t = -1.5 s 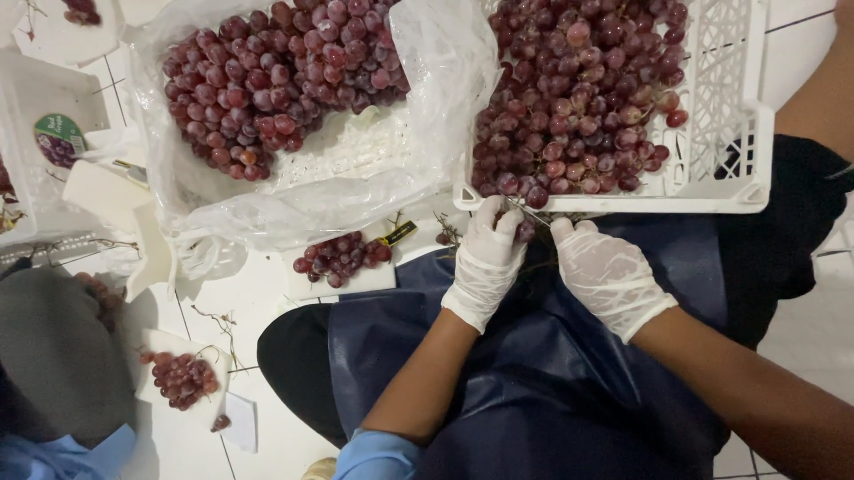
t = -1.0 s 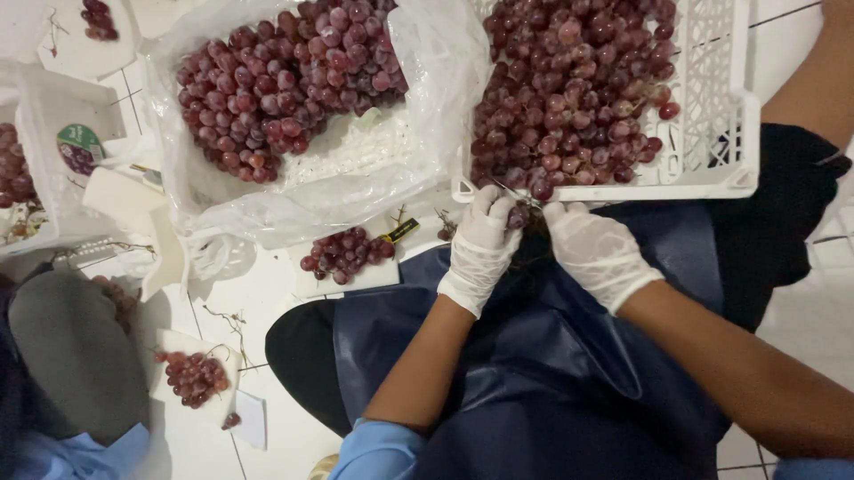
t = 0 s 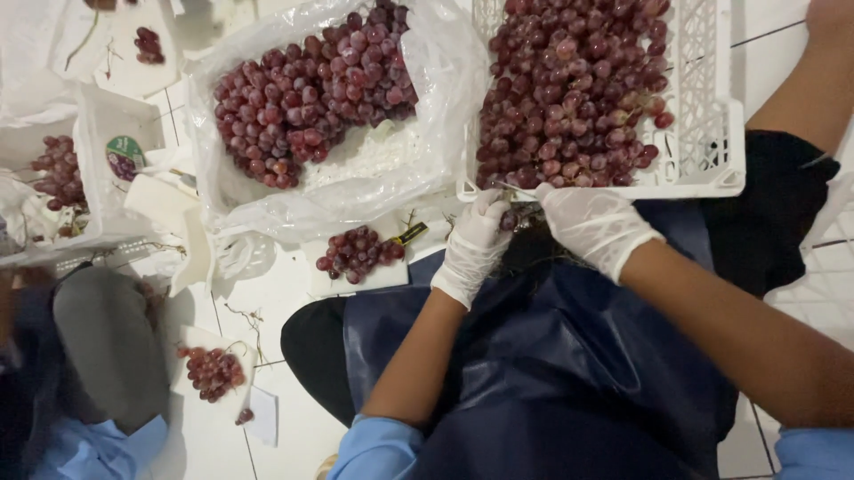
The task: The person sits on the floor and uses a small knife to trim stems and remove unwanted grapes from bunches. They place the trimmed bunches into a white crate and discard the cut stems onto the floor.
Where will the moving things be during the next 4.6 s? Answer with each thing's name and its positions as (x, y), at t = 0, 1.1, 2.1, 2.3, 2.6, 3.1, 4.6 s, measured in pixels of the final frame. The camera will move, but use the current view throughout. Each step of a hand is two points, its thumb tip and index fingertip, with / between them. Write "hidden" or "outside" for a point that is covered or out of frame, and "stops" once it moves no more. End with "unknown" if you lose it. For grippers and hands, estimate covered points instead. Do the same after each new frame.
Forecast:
small knife with pink handle: (523, 192) (526, 203) (531, 192) (519, 191) (524, 192) (549, 252) (592, 161)
small red grape sprig: (512, 217) (481, 215) (516, 218) (526, 214) (528, 229) (533, 259) hidden
left hand: (508, 222)/(506, 209) (499, 212)/(493, 202) (518, 226)/(495, 201) (514, 215)/(517, 212) (462, 203)/(466, 196) (521, 271)/(526, 257) (511, 263)/(507, 250)
right hand: (541, 210)/(540, 187) (548, 218)/(550, 203) (542, 215)/(543, 196) (533, 217)/(536, 196) (542, 209)/(544, 187) (526, 282)/(524, 239) (566, 177)/(563, 165)

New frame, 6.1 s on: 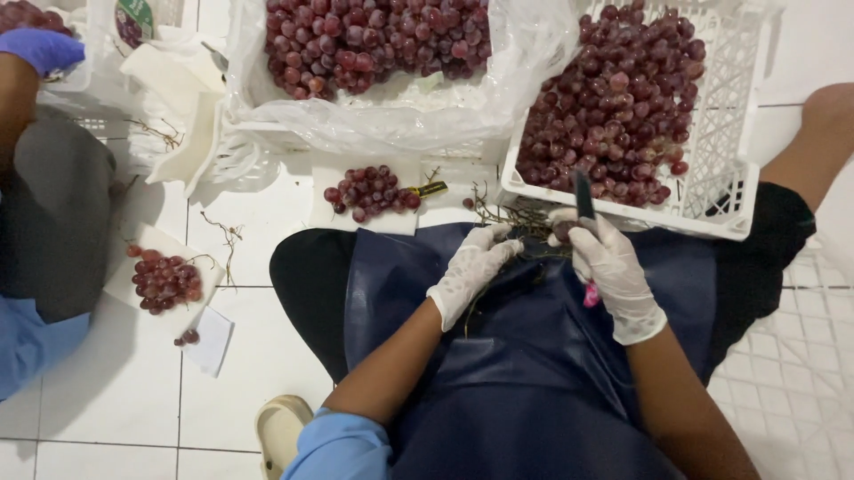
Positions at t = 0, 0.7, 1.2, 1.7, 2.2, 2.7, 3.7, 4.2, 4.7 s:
small knife with pink handle: (587, 229) (479, 139) (479, 188) (492, 195) (522, 202) (513, 194) (532, 208) (528, 200) (567, 186)
plastic-lined crate of grapes: (394, 60) (415, 66) (417, 71) (413, 72) (428, 67) (409, 68) (405, 77) (401, 66) (407, 61)
red grape bunch: hidden hidden hidden hidden hidden outside (446, 9) (448, 1) outside
left hand: (523, 243)/(514, 228) (402, 161)/(407, 155) (353, 97)/(339, 84) (391, 8)/outside (464, 41)/outside (427, 24)/outside outside/(445, 1) outside outside
right hand: (568, 224)/(567, 210) (478, 176)/(455, 123) (491, 199)/(465, 166) (497, 189)/(478, 162) (530, 201)/(518, 173) (513, 187)/(502, 165) (534, 205)/(518, 169) (520, 232)/(517, 202) (551, 178)/(549, 155)

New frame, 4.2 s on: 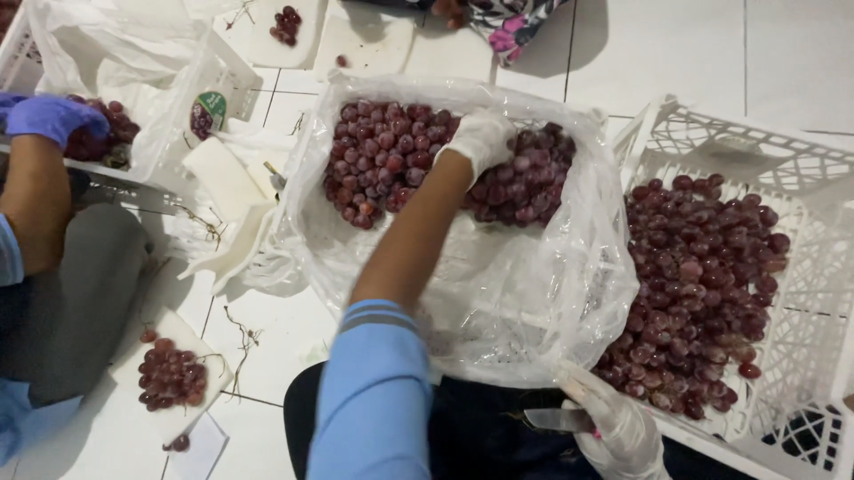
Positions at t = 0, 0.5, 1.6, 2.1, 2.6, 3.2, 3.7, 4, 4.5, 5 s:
small knife with pink handle: (574, 421) (626, 441) outside (678, 459) (664, 446) (640, 421) (610, 382) (620, 390) (709, 431) (633, 412)
red grape bunch: (514, 149) (505, 160) (595, 429) (594, 402) (582, 396) (568, 396) (573, 397) (548, 397) (614, 424) (574, 398)
left hand: (500, 145)/(500, 141) (480, 127)/(485, 123) (623, 391)/(611, 393) (586, 411)/(577, 402) (580, 393)/(570, 387) (565, 397)/(556, 392) (565, 394)/(565, 392) (542, 381)/(534, 378) (636, 402)/(624, 386) (589, 382)/(578, 377)
right hand: (559, 456)/(561, 422) (606, 420)/(608, 392) (708, 475)/(710, 449) outside/(686, 454) (668, 467)/(675, 439) (672, 469)/(667, 436) (636, 442)/(641, 432) (635, 436)/(645, 424) (698, 459)/(713, 441) (645, 454)/(645, 431)

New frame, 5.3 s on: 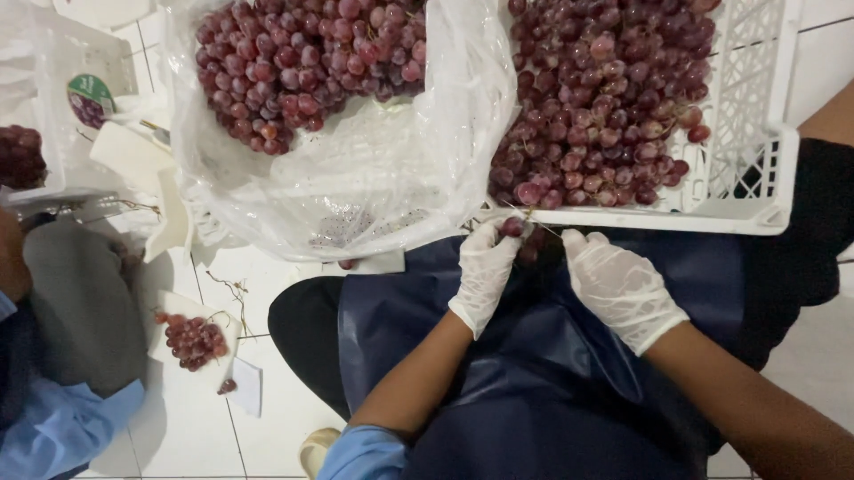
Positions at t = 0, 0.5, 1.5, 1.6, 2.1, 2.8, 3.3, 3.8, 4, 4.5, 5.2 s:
small knife with pink handle: (550, 231) (605, 216) (568, 230) (568, 231) (549, 222) (589, 198) (565, 226) (563, 215) (560, 224) (572, 208) (557, 203)
red grape bunch: (523, 237) (536, 225) (523, 226) (524, 231) (512, 233) (558, 215) (553, 226) (553, 226) (567, 236) (558, 223) (553, 214)
left hand: (527, 220)/(527, 227) (532, 209)/(527, 208) (542, 223)/(532, 207) (539, 228)/(534, 217) (526, 224)/(521, 215) (550, 229)/(540, 222) (556, 225)/(547, 231) (554, 232)/(548, 231) (565, 249)/(557, 252) (562, 221)/(553, 234) (555, 217)/(544, 236)
right hand: (569, 262)/(575, 249) (601, 243)/(603, 235) (582, 256)/(589, 229) (584, 264)/(592, 237) (560, 257)/(583, 248) (558, 216)/(573, 187) (571, 267)/(579, 245) (586, 263)/(597, 247) (585, 261)/(596, 246) (583, 250)/(596, 241) (587, 256)/(602, 256)

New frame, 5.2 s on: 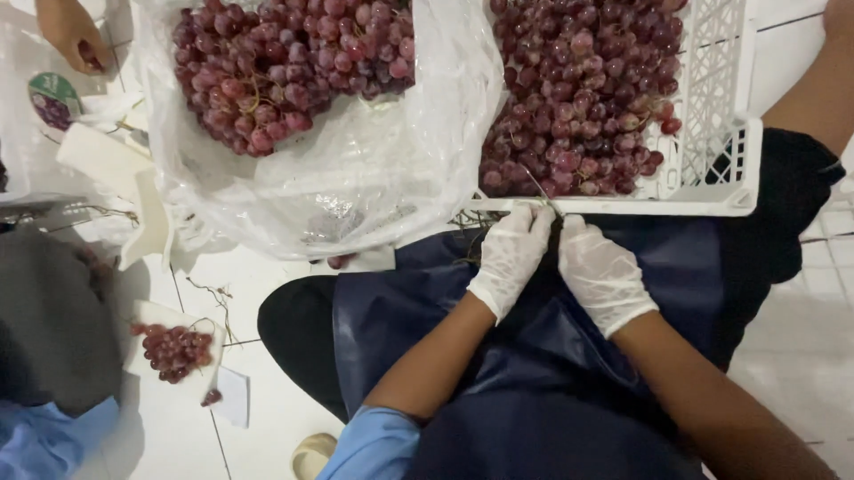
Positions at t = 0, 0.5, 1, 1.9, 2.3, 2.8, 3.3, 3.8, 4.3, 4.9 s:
small knife with pink handle: (547, 199) (601, 184) (602, 197) (640, 181) (634, 195) (606, 170) (535, 154) (544, 161) (408, 183) (246, 218)
small red grape cluster: hidden hidden (397, 8) (542, 107) (583, 196) (462, 120) (304, 79) (270, 98) (260, 130) (267, 220)
left hand: (547, 212)/(536, 230) (516, 244)/(504, 244) (401, 25)/(404, 20) (506, 115)/(506, 104) (564, 199)/(562, 187) (444, 131)/(444, 126) (278, 95)/(285, 88) (249, 114)/(247, 112) (234, 155)/(245, 136) (285, 231)/(287, 207)
right hand: (577, 249)/(590, 248) (606, 220)/(619, 204) (612, 237)/(611, 203) (639, 223)/(645, 203) (608, 220)/(631, 195) (595, 181)/(581, 158) (538, 175)/(541, 135) (529, 171)/(532, 134) (431, 231)/(414, 164) (250, 242)/(213, 185)

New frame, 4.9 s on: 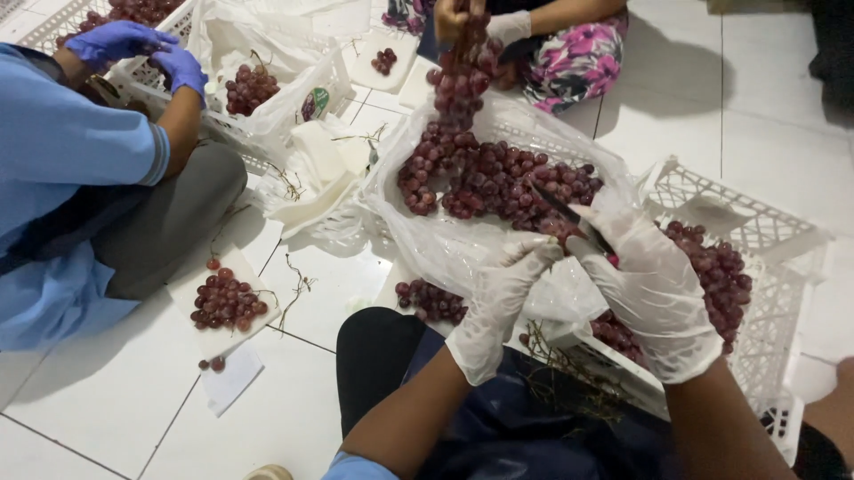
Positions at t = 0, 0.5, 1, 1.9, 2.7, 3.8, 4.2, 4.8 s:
small knife with pink handle: (584, 227) (543, 219) (532, 196) (541, 224) (654, 352) (618, 423) (660, 410) (654, 410)
small red grape cluster: (566, 237) (525, 221) (521, 214) (503, 204) (608, 315) (614, 339) (645, 365) (633, 383)
left hand: (554, 251)/(555, 241) (530, 235)/(534, 225) (518, 216)/(520, 212) (512, 211)/(512, 209) (616, 346)/(616, 341) (608, 352)/(608, 350) (626, 378)/(624, 377) (628, 399)/(626, 397)
right hand: (578, 239)/(575, 203) (526, 239)/(533, 221) (514, 220)/(511, 198) (559, 255)/(554, 223) (619, 353)/(633, 335) (619, 427)/(629, 399) (634, 389)/(644, 370) (625, 401)/(626, 388)

